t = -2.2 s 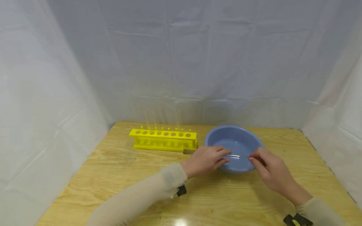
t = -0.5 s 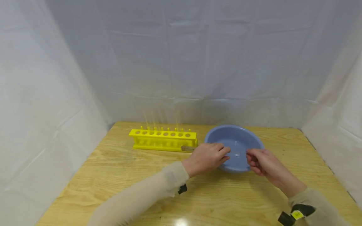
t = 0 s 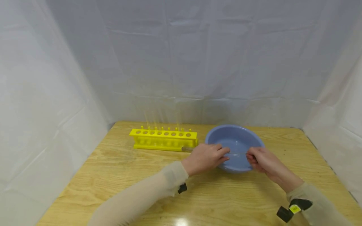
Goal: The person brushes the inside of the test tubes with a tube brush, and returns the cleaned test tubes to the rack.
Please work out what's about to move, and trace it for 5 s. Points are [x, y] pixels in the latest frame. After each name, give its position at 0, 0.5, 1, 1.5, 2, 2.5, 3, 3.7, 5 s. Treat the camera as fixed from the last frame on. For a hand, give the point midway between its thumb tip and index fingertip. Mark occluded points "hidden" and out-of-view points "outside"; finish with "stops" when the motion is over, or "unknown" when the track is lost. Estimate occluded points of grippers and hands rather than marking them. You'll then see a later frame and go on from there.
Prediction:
wire tube brush with brown bristles: [217, 153] [213, 151] [214, 152] [215, 152] [216, 155] [217, 155] [229, 156] [240, 154] [241, 155]
clear glass test tube: [210, 152] [205, 152] [207, 152] [209, 151] [209, 155] [211, 155] [203, 153] [199, 152] [198, 153]
left hand: [222, 154] [219, 152] [220, 152] [221, 153] [221, 156] [221, 157] [213, 155] [209, 153] [208, 155]
right hand: [243, 154] [235, 153] [237, 152] [239, 155] [240, 159] [244, 161] [257, 159] [273, 157] [271, 155]

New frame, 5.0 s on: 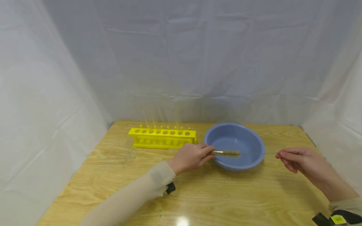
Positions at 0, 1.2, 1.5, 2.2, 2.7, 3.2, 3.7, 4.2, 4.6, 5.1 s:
wire tube brush with brown bristles: [241, 153] [210, 152] [211, 152] [212, 154] [220, 153] [233, 152] [242, 152] [245, 151] [241, 152] [232, 153]
clear glass test tube: [197, 151] [204, 152] [205, 151] [206, 153] [202, 151] [198, 151] [198, 153] [196, 154] [197, 153] [201, 154]
left hand: [208, 153] [216, 153] [216, 153] [216, 154] [211, 153] [207, 154] [209, 155] [206, 154] [209, 154] [213, 155]
right hand: [270, 153] [232, 153] [236, 154] [240, 155] [251, 153] [267, 151] [277, 150] [274, 149] [270, 151] [259, 151]

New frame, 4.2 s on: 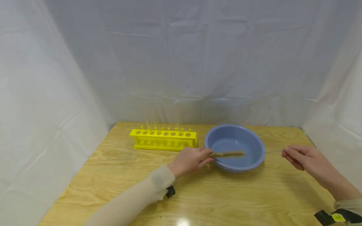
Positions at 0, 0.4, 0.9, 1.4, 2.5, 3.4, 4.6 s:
wire tube brush with brown bristles: [245, 153] [242, 154] [232, 155] [215, 155] [215, 153] [239, 152] [263, 145]
clear glass test tube: [196, 156] [198, 154] [202, 155] [207, 155] [208, 153] [199, 152] [191, 152]
left hand: [207, 156] [210, 156] [214, 157] [218, 156] [219, 155] [210, 154] [203, 152]
right hand: [276, 151] [271, 153] [260, 153] [240, 157] [243, 154] [272, 151] [297, 149]

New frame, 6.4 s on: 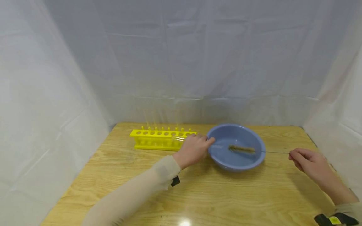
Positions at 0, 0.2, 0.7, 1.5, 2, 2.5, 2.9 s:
clear glass test tube: [197, 143] [197, 141] [200, 138] [203, 132] [204, 132] [201, 134] [198, 136]

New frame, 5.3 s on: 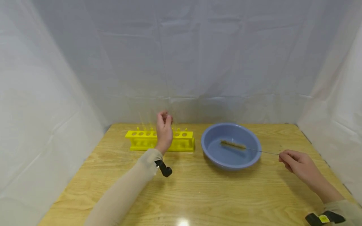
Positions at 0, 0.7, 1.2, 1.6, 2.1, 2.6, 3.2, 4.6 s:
clear glass test tube: [167, 117] [167, 125] stops
clear glass test tube: [152, 127] [152, 127] [152, 127] [152, 127] [152, 127] [152, 127] [151, 126] [151, 114]
left hand: [165, 113] [167, 120] [167, 122] [165, 125] [160, 130] [149, 118] [151, 120] [152, 111]
right hand: [271, 155] [271, 156] [270, 155] [271, 156] [270, 155] [270, 155] [268, 153] [262, 153]

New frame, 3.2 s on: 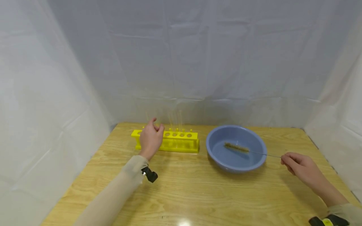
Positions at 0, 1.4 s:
clear glass test tube: [157, 126] [157, 114]
left hand: [156, 120] [158, 111]

